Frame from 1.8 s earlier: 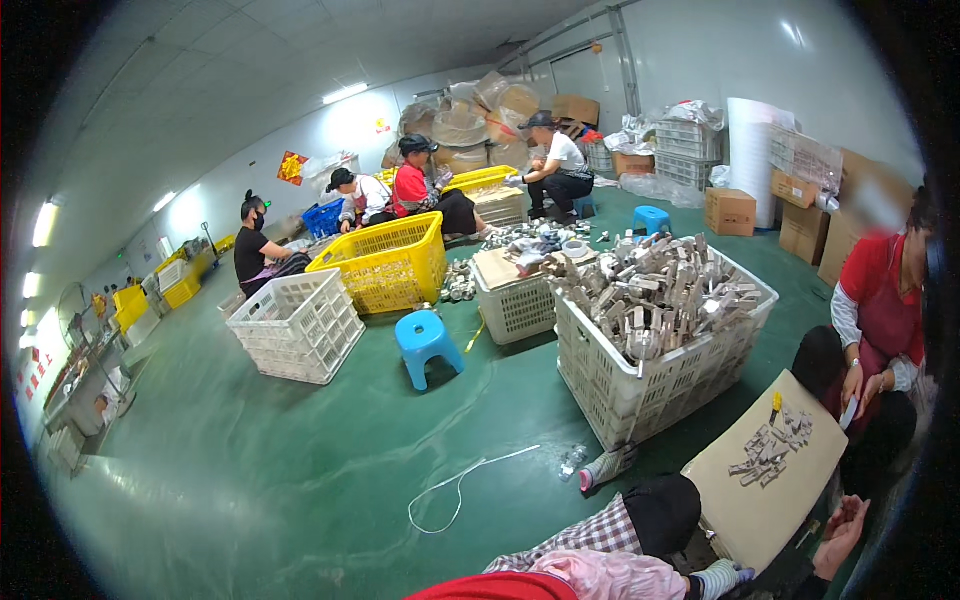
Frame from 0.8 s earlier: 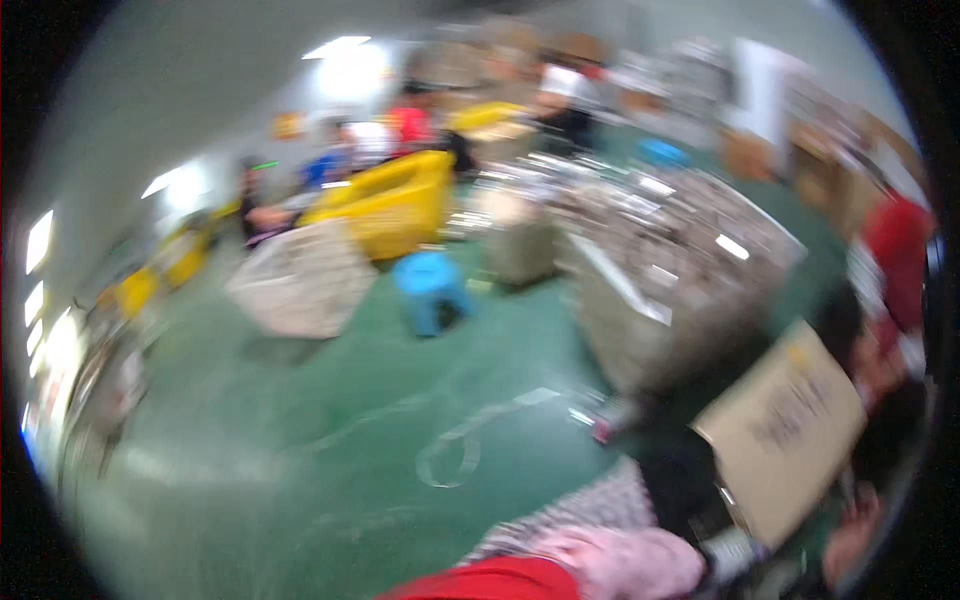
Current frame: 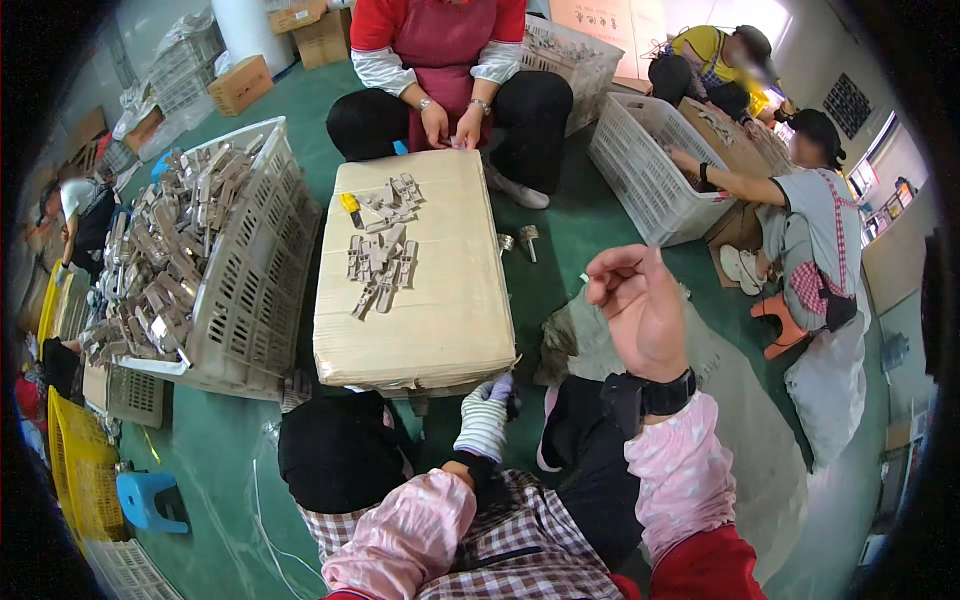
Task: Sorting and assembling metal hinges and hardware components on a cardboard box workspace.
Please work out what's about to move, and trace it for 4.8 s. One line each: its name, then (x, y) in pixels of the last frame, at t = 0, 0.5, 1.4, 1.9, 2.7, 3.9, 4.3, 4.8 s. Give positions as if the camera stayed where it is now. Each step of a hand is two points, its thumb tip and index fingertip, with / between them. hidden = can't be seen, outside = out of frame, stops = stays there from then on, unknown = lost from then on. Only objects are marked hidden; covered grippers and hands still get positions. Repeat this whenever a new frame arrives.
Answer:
metal hinge: hidden hidden hidden hidden (447, 293) (514, 330) stops
metal hinge: (366, 298) (366, 298) (365, 309) (375, 333) stops
metal hinge: (355, 258) (355, 258) (367, 279) (371, 287) (364, 301) stops
left hand: (508, 375)/(513, 384) (505, 365)/(511, 376) (523, 380)/(523, 377) (531, 379)/(530, 379) (512, 370)/(515, 369) stops
right hand: (659, 248)/(610, 262) (640, 252)/(590, 273) (358, 307)/(353, 262) (379, 332)/(370, 292) (438, 278)/(449, 266) (528, 322)/(529, 322) stops

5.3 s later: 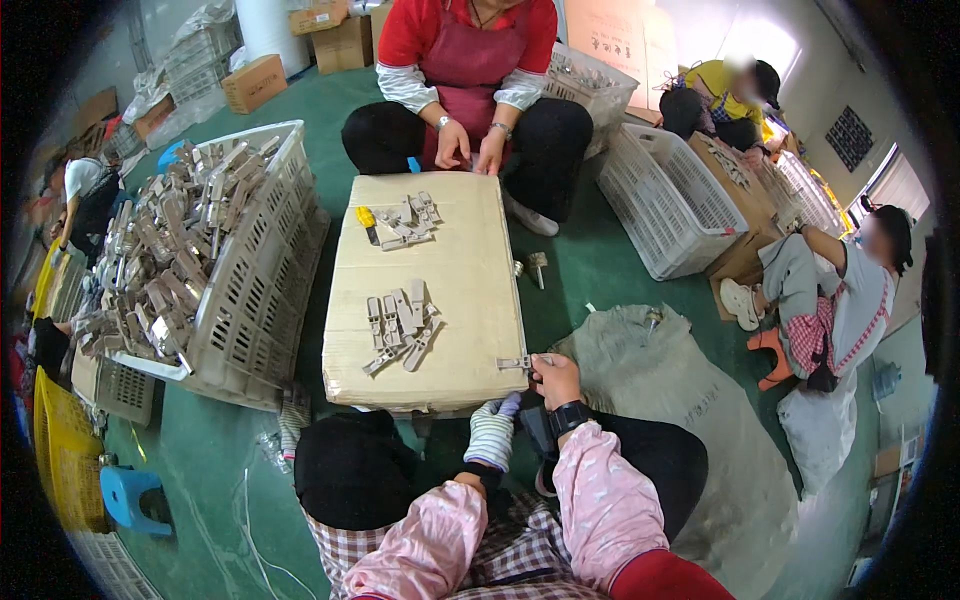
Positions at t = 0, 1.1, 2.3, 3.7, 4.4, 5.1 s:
metal hinge: (420, 349) (426, 366) (516, 339) stops
metal hinge: hidden (418, 308) (418, 308) (418, 308) (425, 325) (522, 305)
right hand: (531, 357)/(531, 359) (435, 368)/(429, 364) (534, 332)/(533, 330) (485, 320)/(479, 297) (442, 313)/(434, 307) (544, 302)/(539, 302)

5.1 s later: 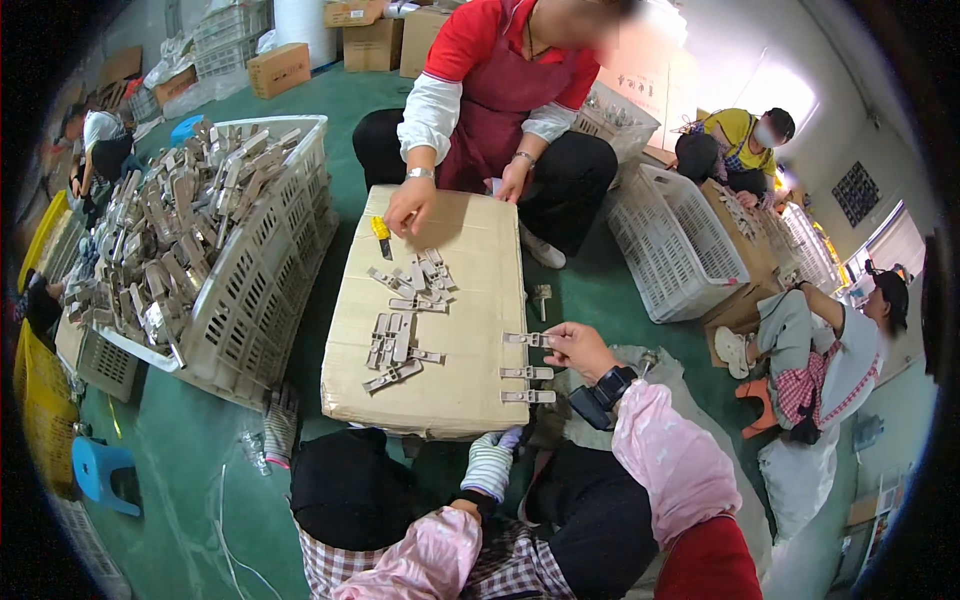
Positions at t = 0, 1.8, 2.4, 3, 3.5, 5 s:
metal hinge: (402, 339) (402, 339) (402, 339) (444, 310) (520, 321) (515, 328)
right hand: (549, 338)/(543, 337) (532, 350)/(531, 348) (439, 352)/(431, 333) (457, 306)/(455, 297) (538, 317)/(539, 316) (530, 325)/(530, 326)

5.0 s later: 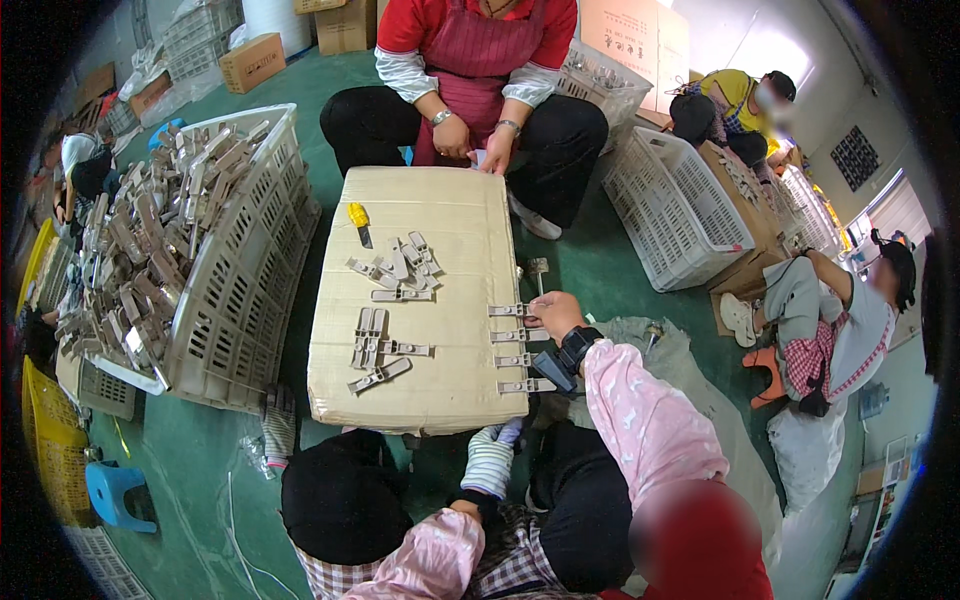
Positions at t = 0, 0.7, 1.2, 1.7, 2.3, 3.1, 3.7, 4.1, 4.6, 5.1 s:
metal hinge: (408, 348) (408, 348) (428, 354) (454, 313) (511, 284) (513, 288) (541, 285) (543, 271) (540, 272) hidden
left hand: (519, 419)/(520, 416) (517, 420)/(519, 420) (523, 421)/(521, 423) (524, 419)/(524, 418) (519, 421)/(520, 420) (522, 423)/(523, 422) (535, 415)/(538, 406) (529, 414)/(528, 409) (528, 417)/(531, 414) (531, 420)/(533, 422)
right hand: (529, 305)/(529, 305) (467, 318)/(463, 306) (438, 355)/(438, 340) (464, 296)/(467, 288) (529, 276)/(531, 274) (532, 281)/(534, 279) (567, 279)/(566, 272) (560, 272)/(560, 270) (556, 272)/(557, 272) (467, 340)/(437, 310)

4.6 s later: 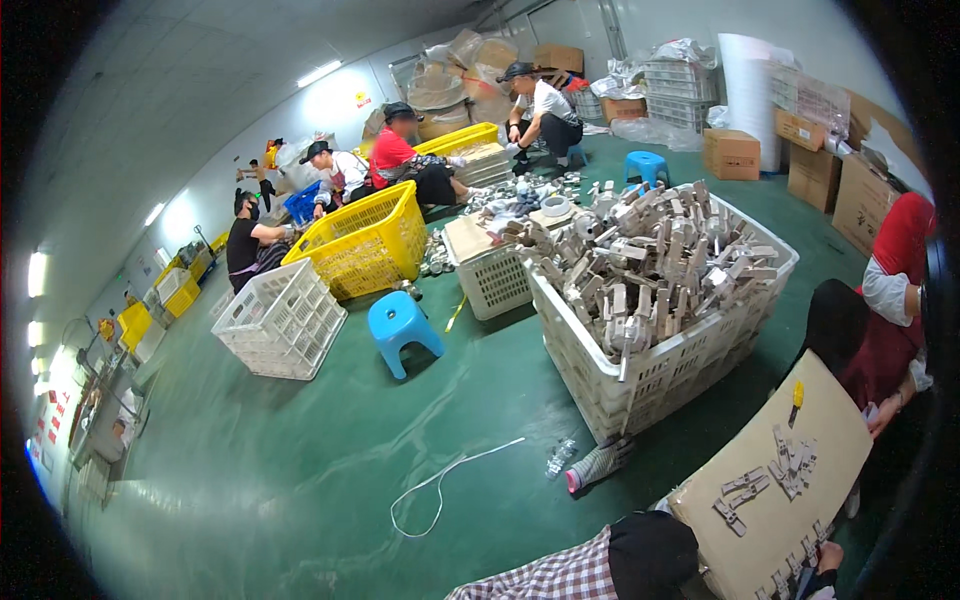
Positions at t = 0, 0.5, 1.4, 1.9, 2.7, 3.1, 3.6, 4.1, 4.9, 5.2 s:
metal hinge: (729, 517) (729, 517) (741, 518) (748, 523) (762, 522) (764, 509) (810, 504) (838, 514) (830, 513) (828, 512)
right hand: (825, 542)/(825, 542) (772, 540)/(783, 505) (732, 557)/(741, 530) (750, 543)/(757, 524) (765, 533)/(774, 521) (757, 526)/(761, 508) (812, 520)/(812, 509) (840, 523)/(840, 522) unknown

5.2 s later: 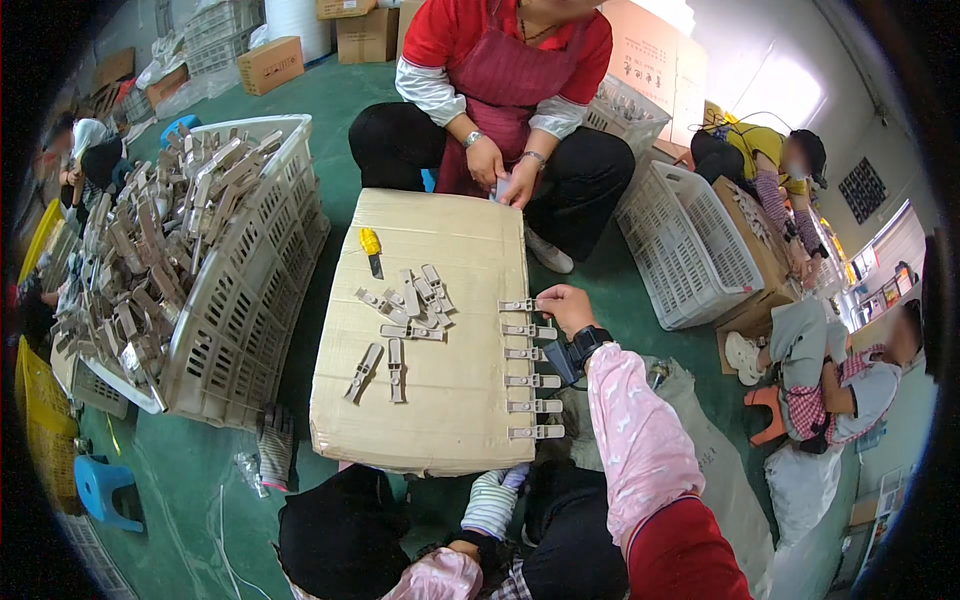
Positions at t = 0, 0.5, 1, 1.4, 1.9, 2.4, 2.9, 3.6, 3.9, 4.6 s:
gray-green woven sack: (705, 438) (705, 438) (705, 438) (705, 438) (705, 438) (705, 438) (705, 438) (693, 465) stops
left hand: (527, 464)/(521, 461) (526, 465)/(522, 463) (526, 465)/(522, 463) (523, 466)/(519, 462) (520, 463)/(516, 457) (521, 461)/(519, 461) (522, 462)/(520, 459) (513, 465)/(507, 463) (512, 466)/(506, 465) (506, 466)/(498, 460)
right hand: (537, 303)/(537, 299) (536, 304)/(536, 301) (536, 306)/(536, 304) (534, 306)/(534, 306) (538, 305)/(538, 312) (546, 315)/(550, 326) (575, 317)/(573, 320) (601, 458)/(602, 456) (595, 475)/(594, 465) (622, 478)/(624, 471)

